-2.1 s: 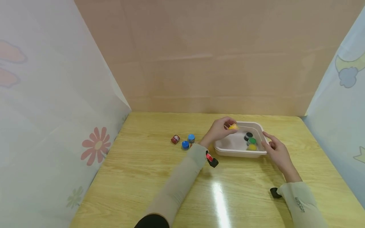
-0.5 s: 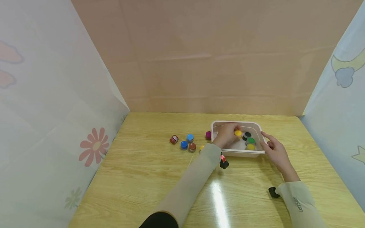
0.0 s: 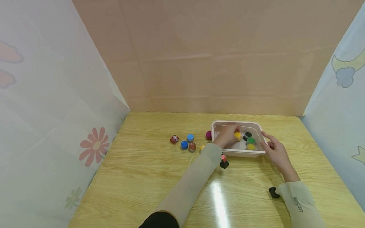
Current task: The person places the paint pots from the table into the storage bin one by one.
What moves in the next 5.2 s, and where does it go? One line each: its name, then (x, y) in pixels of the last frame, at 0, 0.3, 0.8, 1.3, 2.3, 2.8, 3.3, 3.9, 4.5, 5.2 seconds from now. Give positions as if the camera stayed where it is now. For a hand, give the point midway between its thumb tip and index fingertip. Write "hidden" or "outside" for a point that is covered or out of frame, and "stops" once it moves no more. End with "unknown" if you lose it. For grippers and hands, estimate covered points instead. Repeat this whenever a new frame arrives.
purple paint pot: (209, 136) (209, 136) (209, 136) (209, 136) (209, 136) (208, 134) (206, 133) (201, 125) (208, 124) (220, 125)
left hand: (244, 137) (244, 136) (245, 135) (244, 130) (213, 133) (215, 136) (212, 135) (208, 127) (215, 125) (228, 125)

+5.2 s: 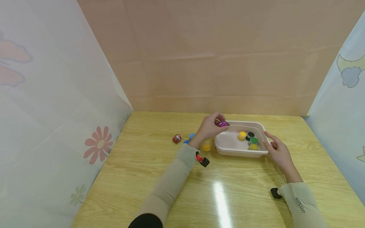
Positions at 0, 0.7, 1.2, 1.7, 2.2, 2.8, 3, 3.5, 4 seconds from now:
purple paint pot: (223, 125) (238, 129) (244, 136) (246, 139) (244, 140) stops
left hand: (231, 125) (245, 131) (252, 139) (252, 142) (251, 142) (251, 142) (250, 142) (250, 141) (248, 135)

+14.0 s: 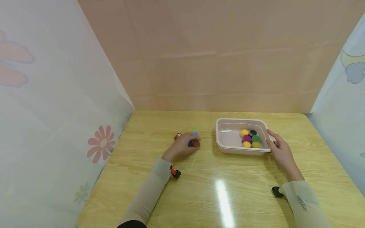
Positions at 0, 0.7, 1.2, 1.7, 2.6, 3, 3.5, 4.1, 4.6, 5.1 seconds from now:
brown paint pot: (196, 144) (197, 145) (197, 145) (197, 145) (199, 143) (205, 141) (210, 137) (214, 135) (222, 133) (229, 130)
left hand: (202, 147) (202, 149) (202, 149) (202, 148) (206, 146) (211, 144) (216, 141) (223, 137) (230, 135) (237, 132)

